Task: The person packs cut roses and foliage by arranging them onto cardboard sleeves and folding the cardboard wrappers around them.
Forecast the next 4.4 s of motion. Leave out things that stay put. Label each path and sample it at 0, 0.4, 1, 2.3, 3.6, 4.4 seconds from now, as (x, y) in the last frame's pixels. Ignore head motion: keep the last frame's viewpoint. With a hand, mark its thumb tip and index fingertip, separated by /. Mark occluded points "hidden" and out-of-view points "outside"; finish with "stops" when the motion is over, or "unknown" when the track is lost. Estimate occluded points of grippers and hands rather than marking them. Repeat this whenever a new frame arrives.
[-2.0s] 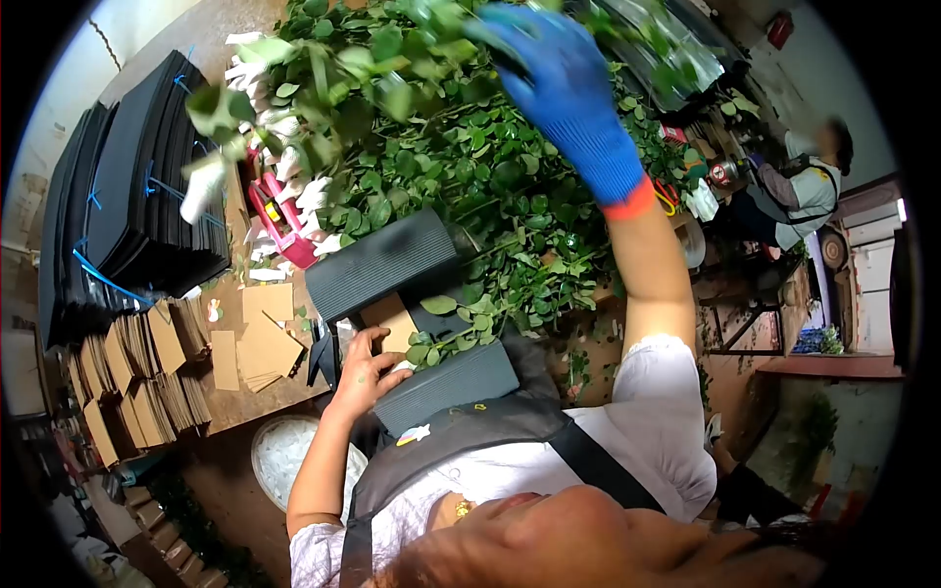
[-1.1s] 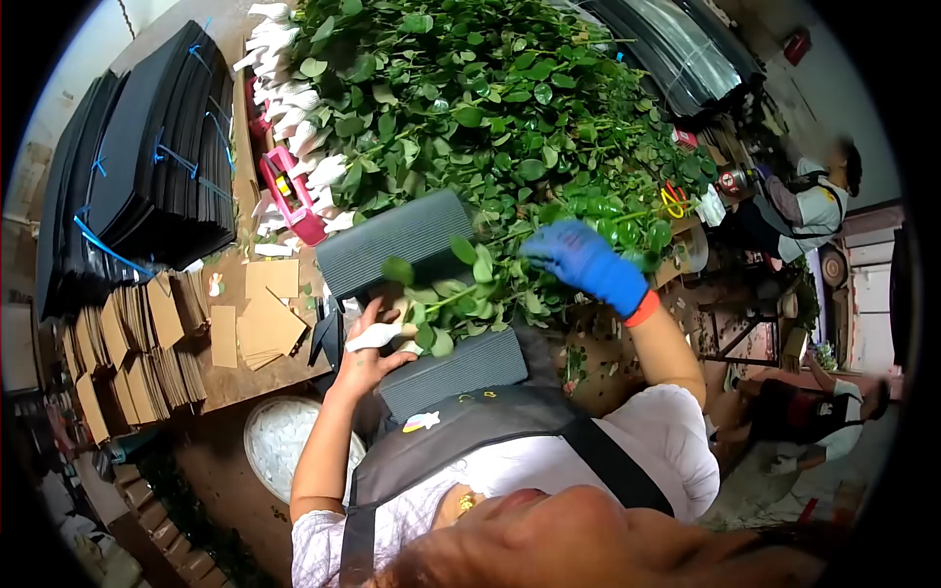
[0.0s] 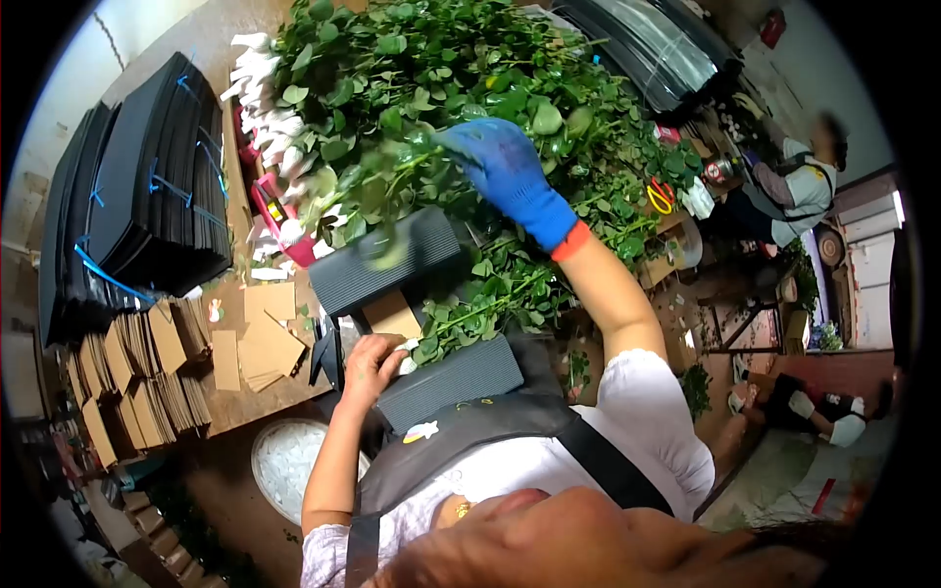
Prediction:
leafy long-stemmed rose: (426, 159) (498, 282) (492, 294) hidden hidden hidden
leafy long-stemmed rose: hidden hidden (451, 175) (496, 264) hidden hidden
leafy long-stemmed rose: hidden hidden hidden hidden (494, 240) (497, 286)
left hand: (405, 354)/(400, 344) (401, 352)/(374, 314) (397, 341)/(392, 324) (393, 335)/(368, 311) stops
right hand: (457, 165)/(436, 142) (529, 265)/(510, 258) (471, 173)/(467, 166) (536, 253)/(522, 242) (550, 186)/(525, 166) (467, 157)/(449, 149)

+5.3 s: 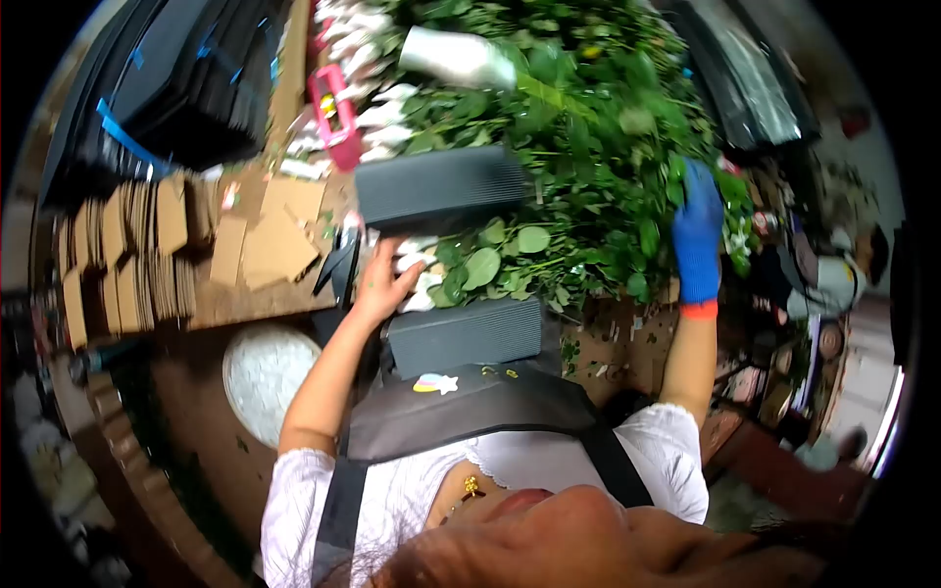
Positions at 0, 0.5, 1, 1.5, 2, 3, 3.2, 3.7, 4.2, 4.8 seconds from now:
leafy long-stemmed rose: (610, 121) (504, 219) (514, 214) (505, 219) (500, 220) (496, 227) stops
bunch of white bud sleeves: hidden (418, 270) (418, 270) (414, 274) (357, 298) (346, 314) (363, 327) (368, 323) hidden hidden
left hand: (421, 267)/(405, 240) (422, 267)/(413, 250) (381, 240)/(381, 244) (399, 249)/(392, 262) (365, 262)/(360, 274) (349, 292)/(346, 303) (387, 310)/(372, 305) (359, 303)/(359, 310) (405, 299)/(359, 253) (427, 290)/(391, 248)
right hand: (679, 191)/(672, 157) (510, 248)/(497, 213) (456, 236)/(469, 229) (455, 243)/(468, 233) (447, 261)/(466, 235) (456, 274)/(461, 231) (444, 288)/(449, 266) (453, 285)/(453, 278) (436, 303)/(442, 292) (439, 281)/(442, 271)

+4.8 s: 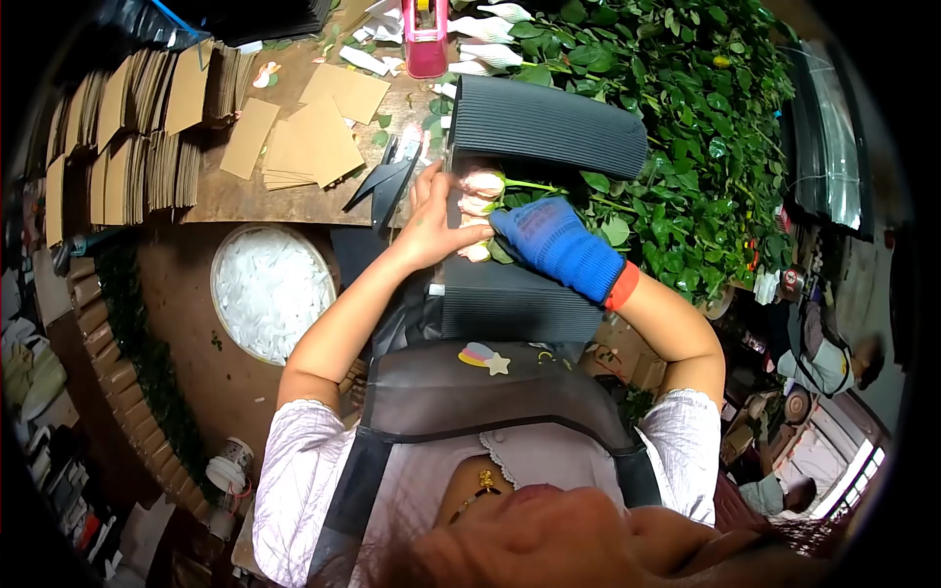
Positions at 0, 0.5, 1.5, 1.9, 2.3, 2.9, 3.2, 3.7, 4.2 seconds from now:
black corrugated wrapper sheet: (545, 140) (545, 140) (545, 140) (545, 140) (542, 221) (534, 227) (521, 224) (529, 225) (518, 224)
left hand: (486, 239)/(455, 178) (487, 220)/(475, 200) (491, 203)/(476, 181) (491, 199)/(471, 181) (476, 201)/(467, 173) (520, 256)/(545, 201) (520, 256)/(547, 206) (517, 258)/(529, 209) (527, 240)/(539, 186)
right hand: (504, 234)/(510, 224) (515, 220)/(518, 202) (510, 200)/(503, 171) (651, 147)/(646, 125) (639, 224)/(619, 203) (559, 268)/(551, 217) (544, 295)/(539, 261) (529, 224)/(542, 211) (330, 142)/(335, 79)

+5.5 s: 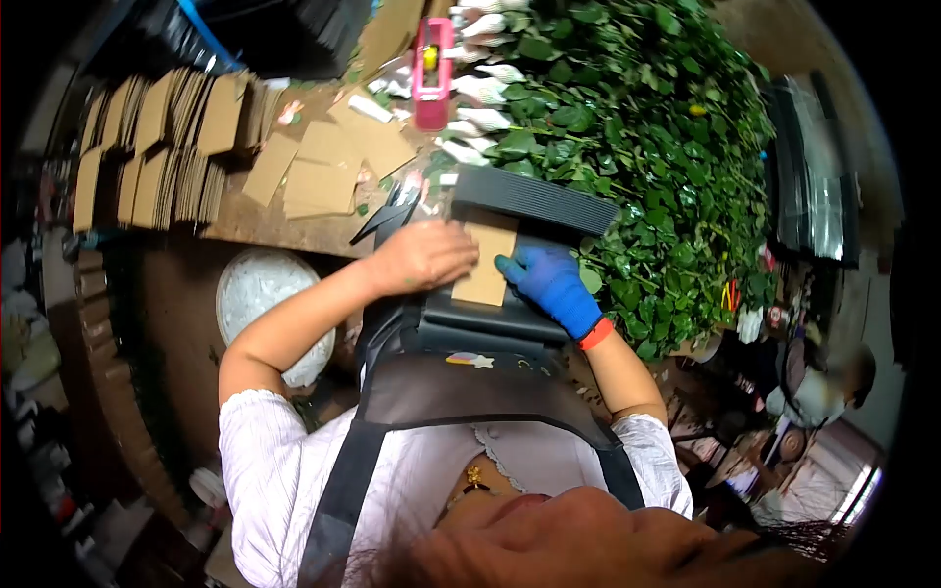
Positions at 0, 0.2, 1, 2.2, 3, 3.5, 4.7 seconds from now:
black corrugated wrapper sheet: (507, 272) (513, 264) (531, 262) stops
leafy long-stemmed rose: hidden hidden (549, 200) (565, 305) stops
leafy long-stemmed rose: hidden hidden hidden (632, 179) (645, 170) (626, 137) (608, 114)
left hand: (460, 268)/(467, 253) (473, 283)/(473, 270) (462, 285)/(470, 264) (470, 303)/(483, 285) stops
right hand: (497, 265)/(516, 272) (513, 268)/(522, 269) (634, 205)/(618, 180) (647, 167)/(653, 155) (688, 139)/(686, 120) (651, 145)/(646, 131) (618, 121)/(621, 111)

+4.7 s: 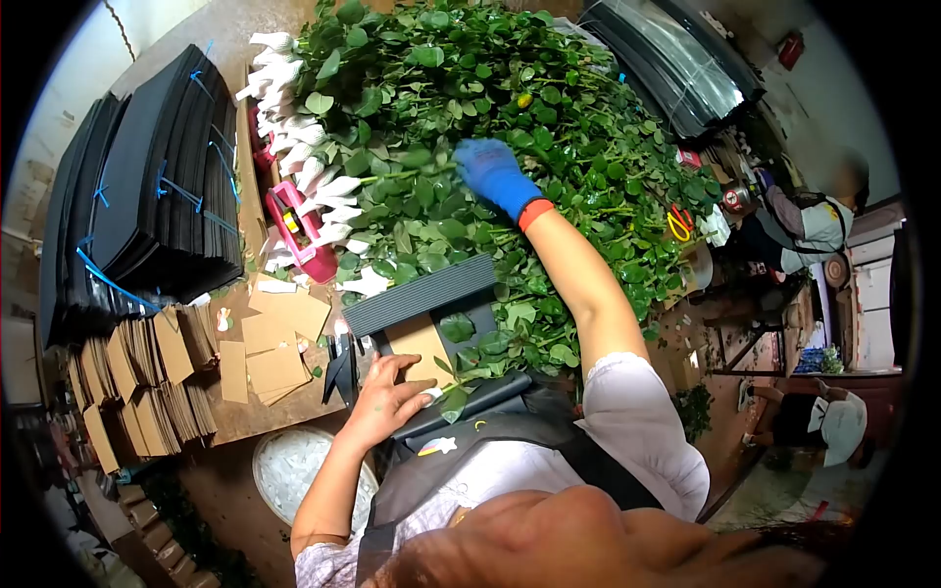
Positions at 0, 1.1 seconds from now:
leafy long-stemmed rose: (448, 169) (508, 331)
right hand: (460, 168)/(459, 156) (510, 236)/(508, 228)

